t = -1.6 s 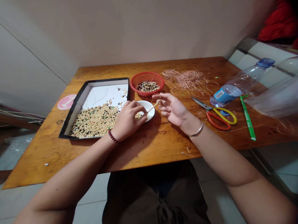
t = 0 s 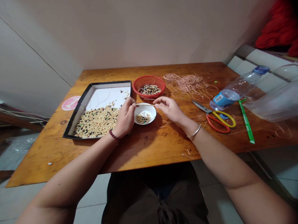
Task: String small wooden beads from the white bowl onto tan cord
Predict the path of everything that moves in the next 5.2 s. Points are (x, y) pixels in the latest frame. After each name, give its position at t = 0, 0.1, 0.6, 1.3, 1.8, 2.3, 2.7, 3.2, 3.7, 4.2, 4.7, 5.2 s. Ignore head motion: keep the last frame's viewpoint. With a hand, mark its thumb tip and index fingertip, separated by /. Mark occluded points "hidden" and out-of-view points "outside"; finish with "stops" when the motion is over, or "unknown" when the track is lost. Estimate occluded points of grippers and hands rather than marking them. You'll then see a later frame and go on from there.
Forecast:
left hand: (135, 104)/(136, 108) (134, 103)/(136, 107) (134, 103)/(135, 107) (133, 103)/(135, 107) (133, 102)/(134, 107) (139, 100)/(138, 100) (137, 99)/(136, 101) (136, 99)/(133, 102) (135, 99)/(133, 101) (134, 98)/(130, 101) (133, 98)/(129, 101) (140, 101)/(136, 101)
right hand: (154, 105)/(154, 104) (155, 104)/(153, 106) (152, 106)/(151, 107) (154, 104)/(155, 111) (152, 107)/(153, 110) (150, 107)/(151, 110) (151, 108)/(151, 110) (154, 103)/(154, 106) (151, 107)/(151, 109) (150, 106)/(149, 109) (151, 107)/(149, 110) (149, 107)/(150, 112)

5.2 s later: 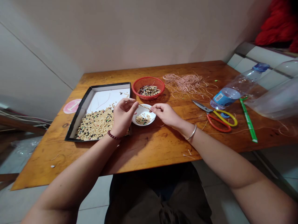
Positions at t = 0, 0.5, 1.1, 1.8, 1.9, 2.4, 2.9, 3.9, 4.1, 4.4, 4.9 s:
short thin bead strand: hidden (132, 102) (132, 102) (130, 104) (129, 104) (125, 104) (121, 101) (123, 110) (128, 113) (128, 112) (126, 111)
left hand: (139, 103)/(135, 103) (137, 102)/(133, 104) (141, 104)/(138, 105) (143, 106)/(141, 107) (143, 105)/(141, 106) (141, 104)/(137, 106) (137, 102)/(132, 104) (141, 103)/(140, 102) (140, 104)/(141, 103) (138, 103)/(139, 105) (134, 101)/(135, 104)
right hand: (148, 108)/(150, 113) (150, 105)/(148, 111) (148, 108)/(149, 113) (148, 109)/(149, 113) (148, 109)/(148, 113) (148, 109)/(149, 114) (148, 109)/(149, 114) (149, 107)/(150, 113) (149, 107)/(150, 113) (150, 106)/(150, 113) (155, 108)/(155, 114)

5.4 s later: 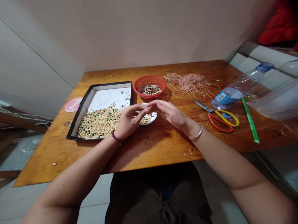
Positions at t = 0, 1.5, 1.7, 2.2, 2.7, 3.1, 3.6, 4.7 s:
tan cord strung with beads: (154, 108) (167, 118) (168, 118) (169, 118) (170, 117) (169, 116) (165, 116) (156, 116)
short thin bead strand: (135, 119) (126, 109) (125, 108) (125, 108) (125, 108) (129, 111) (135, 122) (140, 121)
left hand: (149, 111)/(149, 112) (134, 99)/(135, 101) (133, 99)/(134, 101) (132, 98)/(133, 100) (133, 98)/(133, 101) (139, 101)/(139, 104) (150, 112)/(150, 113) (154, 120)/(155, 112)
right hand: (155, 102)/(148, 108) (161, 111)/(161, 113) (161, 112)/(160, 114) (158, 112)/(159, 116) (164, 110)/(164, 113) (167, 106)/(164, 107) (151, 114)/(147, 109) (149, 114)/(149, 116)

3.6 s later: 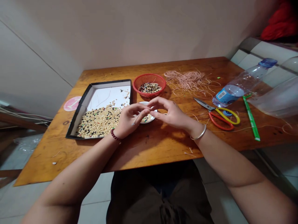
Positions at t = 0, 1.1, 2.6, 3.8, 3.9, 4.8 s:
tan cord strung with beads: (165, 114) (155, 115) (167, 123) stops
left hand: (150, 111)/(150, 112) (154, 118)/(154, 110) (145, 105)/(146, 109) (146, 107)/(148, 104) (147, 108)/(146, 105) (148, 114)/(148, 109)
right hand: (150, 112)/(147, 107) (149, 113)/(149, 114) (185, 78)/(178, 93) (158, 101)/(161, 106) (156, 100)/(161, 106) (155, 101)/(157, 102)

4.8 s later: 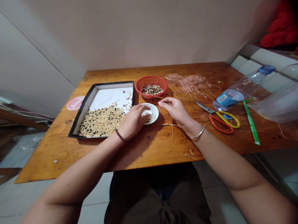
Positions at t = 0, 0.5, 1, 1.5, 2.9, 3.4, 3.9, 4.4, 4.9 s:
left hand: (150, 116)/(150, 110) (151, 122)/(152, 115) (151, 121)/(149, 121) (150, 119)/(150, 116) (147, 104)/(137, 106) (148, 106)/(138, 106) (148, 106)/(138, 106) (148, 106)/(138, 106) (150, 107)/(141, 106)
right hand: (158, 103)/(159, 104) (157, 104)/(158, 106) (158, 103)/(160, 105) (158, 104)/(160, 106) (158, 109)/(164, 111) (159, 109)/(164, 111) (159, 109)/(164, 111) (159, 109)/(164, 111) (156, 110)/(161, 112)

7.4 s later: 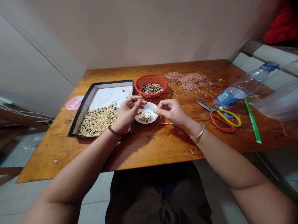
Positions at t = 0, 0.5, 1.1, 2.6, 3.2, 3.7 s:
left hand: (144, 99)/(142, 100) (144, 104)/(147, 103) (150, 121)/(149, 115) (149, 109)/(140, 105) (147, 110)/(144, 108) (147, 112)/(145, 109)
right hand: (151, 112)/(158, 114) (153, 105)/(158, 108) (155, 103)/(159, 106) (160, 107)/(167, 110) (158, 109)/(164, 111) (155, 114)/(160, 114)

